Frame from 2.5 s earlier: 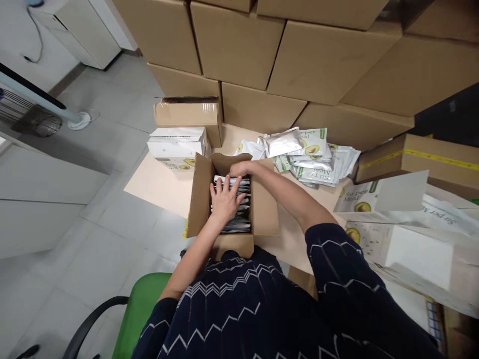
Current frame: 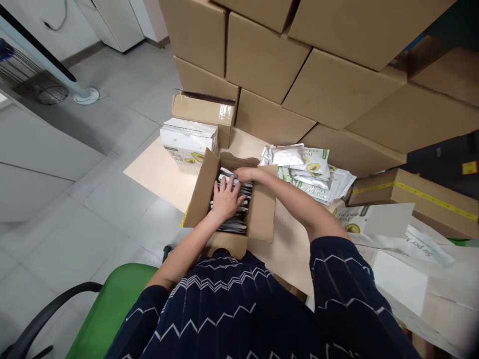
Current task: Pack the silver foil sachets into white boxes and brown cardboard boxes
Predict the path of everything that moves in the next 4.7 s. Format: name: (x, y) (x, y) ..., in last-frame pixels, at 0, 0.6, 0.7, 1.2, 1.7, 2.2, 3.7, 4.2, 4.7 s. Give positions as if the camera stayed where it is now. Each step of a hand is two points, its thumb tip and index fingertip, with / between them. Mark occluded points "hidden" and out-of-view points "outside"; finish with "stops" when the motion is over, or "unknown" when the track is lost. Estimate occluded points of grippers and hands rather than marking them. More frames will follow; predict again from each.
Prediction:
silver foil sachet: (288, 156) (288, 156) (288, 156) (283, 156) (277, 178) (268, 168) (235, 178) stops
right hand: (239, 181)/(236, 180) (269, 149)/(263, 148) (282, 145)/(282, 141) (272, 175)/(275, 157) (275, 181)/(271, 177) (276, 173)/(275, 163) (219, 171)/(220, 167) unknown

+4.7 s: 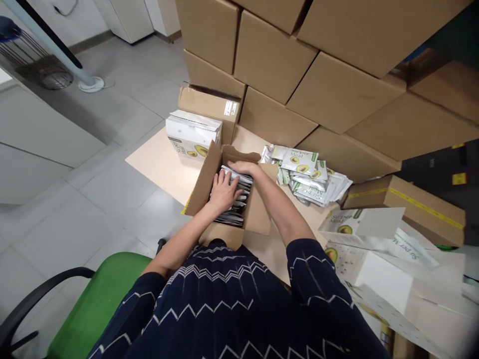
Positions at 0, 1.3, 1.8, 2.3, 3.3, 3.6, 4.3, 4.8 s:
left hand: (242, 190)/(239, 177) (204, 202)/(205, 193) (207, 195)/(195, 179) (205, 185)/(197, 171) (202, 226)/(208, 212) (204, 204)/(195, 187) (209, 202)/(189, 167) (215, 215)/(208, 192)
right hand: (224, 162)/(230, 170) (265, 173)/(259, 167) (259, 206)/(263, 190) (270, 202)/(263, 195) (267, 216)/(259, 204) (263, 197)/(266, 183) (257, 188)/(261, 164) (260, 193)/(256, 180)

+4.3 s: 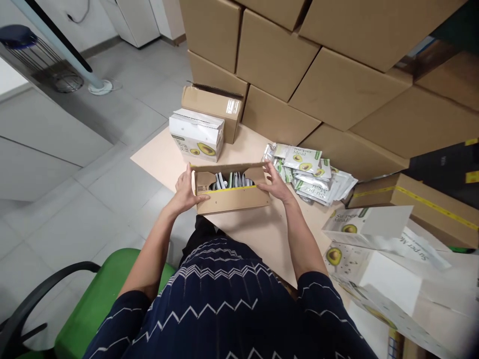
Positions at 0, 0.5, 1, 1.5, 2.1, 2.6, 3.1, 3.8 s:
brown cardboard box with yellow tape: (232, 189) (231, 188) (186, 167) (175, 147) (171, 149) stops
white box with avocado print: (376, 272) (376, 272) (376, 272) (376, 272) (375, 270) (340, 258) (235, 181) (229, 185)
left hand: (210, 197)/(190, 162) (215, 210)/(208, 188) (165, 179)/(158, 164) (167, 149)/(152, 143) (191, 187)/(193, 180) (228, 204)/(234, 201) (247, 228)/(263, 225) (229, 223)/(230, 208)
right hand: (257, 184)/(262, 160) (260, 188)/(257, 176) (206, 188)/(216, 162) (192, 171)/(204, 149) (399, 271)/(442, 287) (358, 270)/(350, 273) (239, 224)/(233, 223) (244, 214)/(258, 191)

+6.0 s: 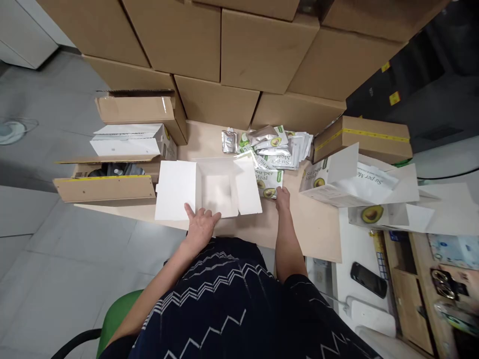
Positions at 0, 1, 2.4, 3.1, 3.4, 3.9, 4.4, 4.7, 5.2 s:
white box with avocado print: (216, 187) (206, 190) (214, 187) stops
foil sachet with avocado print: (269, 182) (207, 194) (224, 213) (224, 213) (224, 212) (225, 213) hidden hidden hidden
foil sachet with avocado print: hidden (259, 176) hidden (269, 186) (272, 191) (238, 177) (213, 202) (213, 207) (218, 208)
left hand: (208, 220)/(216, 221) (215, 220)/(213, 215) (215, 218)/(216, 216) (215, 218)/(216, 217) (215, 218)/(216, 217) (215, 218)/(215, 217) (216, 218)/(215, 217) (217, 218)/(215, 217) (215, 218)/(216, 203)
right hand: (276, 186)/(274, 189) (220, 195)/(219, 197) unknown

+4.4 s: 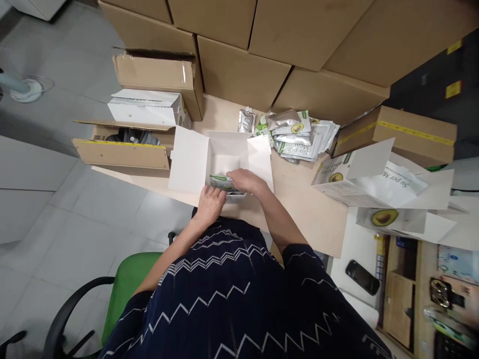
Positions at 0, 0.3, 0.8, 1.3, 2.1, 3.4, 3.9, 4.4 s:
foil sachet with avocado print: (224, 182) (223, 186) (229, 188) (233, 191) (235, 191) hidden hidden hidden
foil sachet with avocado print: hidden hidden hidden (269, 141) (269, 153) (232, 189) stops
left hand: (226, 197)/(225, 196) (226, 197)/(225, 196) (225, 197)/(227, 182) (225, 196)/(227, 185) (225, 197)/(227, 192) (224, 196)/(226, 189) (223, 197)/(230, 186) (222, 197)/(230, 191)
right hand: (234, 183)/(230, 184) (232, 188)/(229, 190) (230, 184)/(230, 191) (236, 181)/(233, 184) (267, 155)/(269, 152) (215, 188)/(224, 191) unknown

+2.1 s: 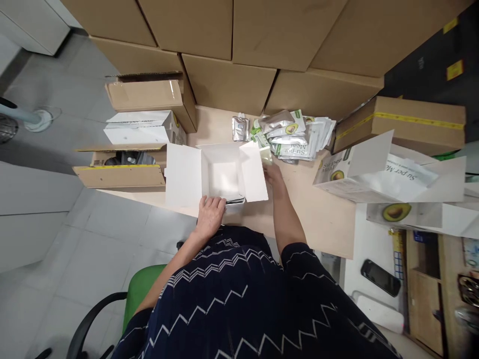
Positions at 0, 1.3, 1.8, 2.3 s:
foil sachet with avocado print: (265, 158) (230, 198) stops
right hand: (263, 160)/(265, 156) (214, 198)/(223, 200) unknown

